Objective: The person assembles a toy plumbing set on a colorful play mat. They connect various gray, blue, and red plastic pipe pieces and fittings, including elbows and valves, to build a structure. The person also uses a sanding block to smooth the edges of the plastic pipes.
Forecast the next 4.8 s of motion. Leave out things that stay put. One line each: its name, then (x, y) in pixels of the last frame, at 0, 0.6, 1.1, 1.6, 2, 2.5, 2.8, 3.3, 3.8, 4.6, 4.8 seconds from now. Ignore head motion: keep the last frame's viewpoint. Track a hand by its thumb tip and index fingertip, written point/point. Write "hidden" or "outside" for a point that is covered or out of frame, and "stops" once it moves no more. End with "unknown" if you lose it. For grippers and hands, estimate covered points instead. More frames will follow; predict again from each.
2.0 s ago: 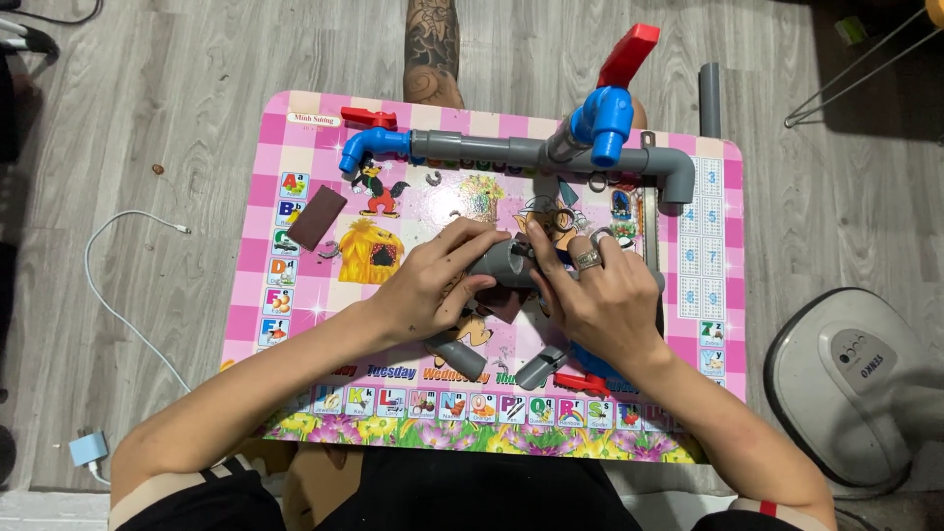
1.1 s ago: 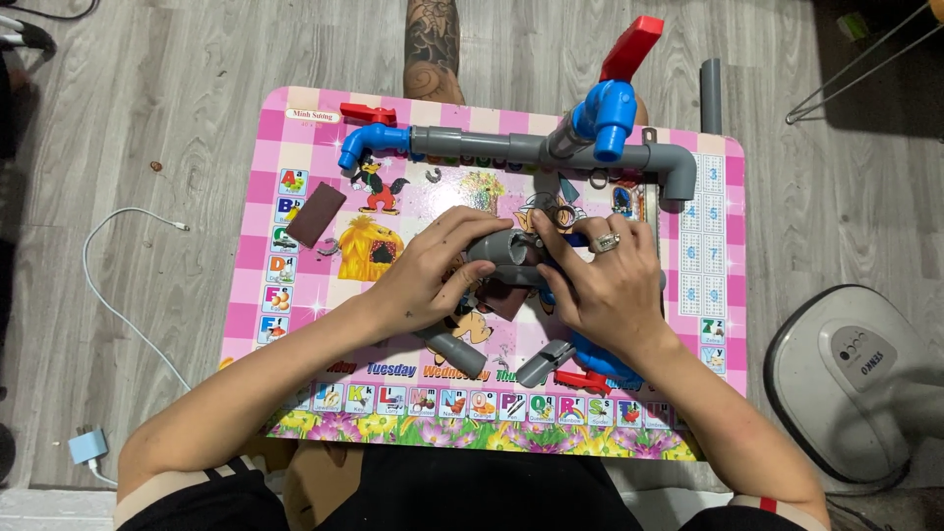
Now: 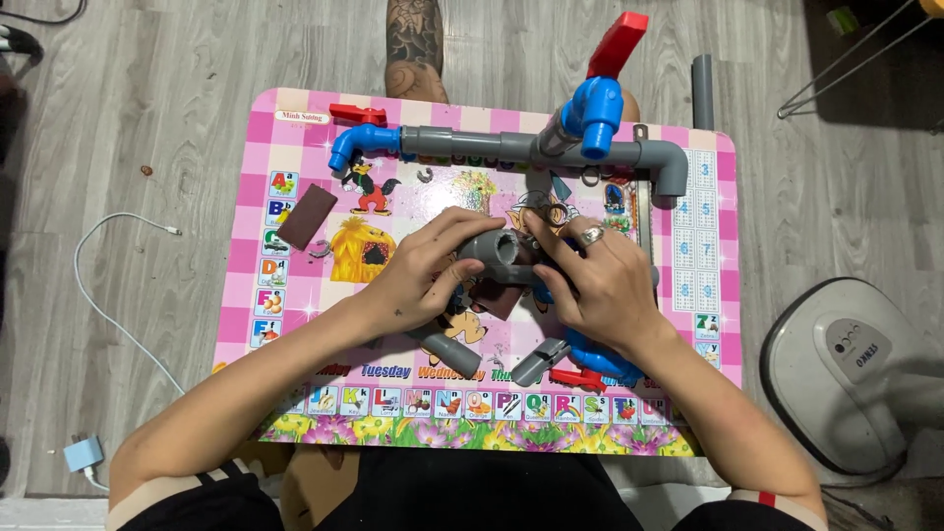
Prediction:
small blue-handled cutting pliers: (540, 252) (532, 253) (530, 256) (541, 263) (541, 260) (551, 254) (574, 246) (609, 225) (580, 247) (538, 249) (538, 250)
left hand: (478, 257)/(502, 221) (488, 266)/(506, 230) (486, 274)/(506, 237) (487, 274)/(509, 239) (489, 269)/(512, 237) (481, 255)/(507, 228) (484, 250)/(500, 212) (484, 248)/(500, 210) (483, 249)/(502, 209) (491, 262)/(504, 223) (491, 262)/(504, 223)
right hand: (536, 268)/(527, 223) (530, 261)/(521, 212) (529, 265)/(515, 221) (539, 266)/(524, 226) (535, 264)/(519, 217) (546, 261)/(535, 219) (547, 245)/(552, 224) (613, 218)/(592, 197) (558, 239)/(562, 213) (541, 257)/(533, 233) (539, 256)/(532, 236)

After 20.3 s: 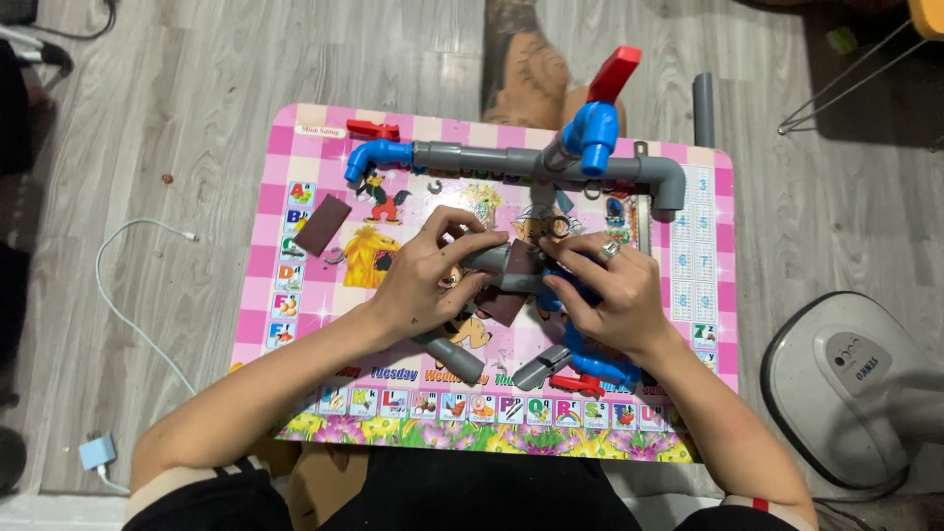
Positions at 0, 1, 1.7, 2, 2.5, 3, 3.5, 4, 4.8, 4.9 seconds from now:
small blue-handled cutting pliers: (561, 270) (537, 274) (531, 274) (549, 272) (532, 271) (543, 269) (534, 262) stops
left hand: (490, 270)/(504, 235) (492, 278)/(480, 235) (495, 276)/(491, 239) (490, 270)/(489, 232) (503, 282)/(496, 234) (502, 275)/(497, 225) (502, 277)/(504, 234) (508, 283)/(500, 244) stops
right hand: (549, 271)/(555, 258) (539, 289)/(521, 243) (537, 288)/(520, 247) (554, 280)/(533, 240) (527, 287)/(515, 240) (541, 276)/(526, 237) (534, 263)/(530, 231) (532, 264)/(520, 228) stops

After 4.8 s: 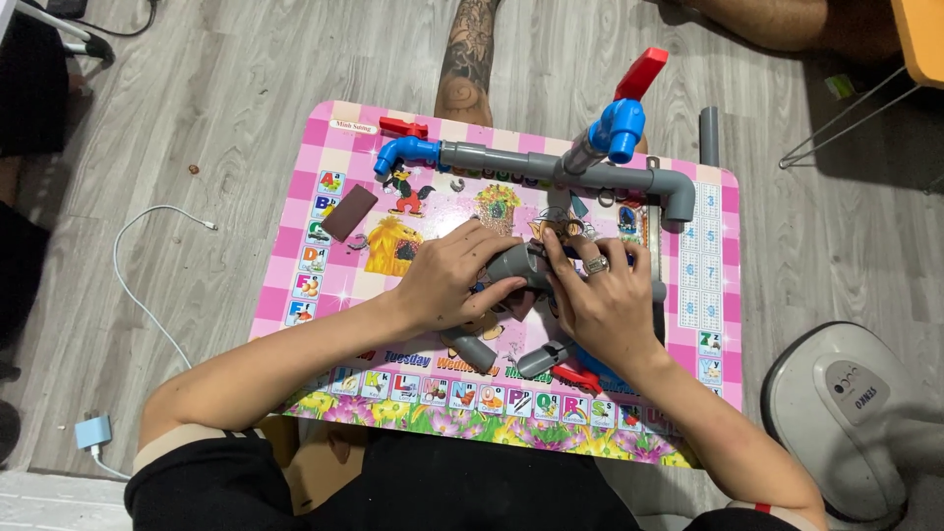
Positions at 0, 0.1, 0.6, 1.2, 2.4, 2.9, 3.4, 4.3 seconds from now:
small blue-handled cutting pliers: (546, 260) (544, 260) (550, 263) (555, 264) (564, 275) (563, 273) (571, 276) (540, 280)
left hand: (522, 277)/(519, 240) (523, 280)/(520, 242) (523, 276)/(526, 239) (518, 273)/(529, 240) (524, 285)/(537, 243) (523, 285)/(540, 243) (519, 281)/(529, 239) (525, 289)/(519, 250)
right hand: (551, 267)/(542, 230) (551, 266)/(539, 228) (554, 270)/(547, 233) (559, 276)/(549, 245) (563, 280)/(555, 247) (566, 271)/(559, 245) (571, 274)/(561, 244) (560, 288)/(534, 261)

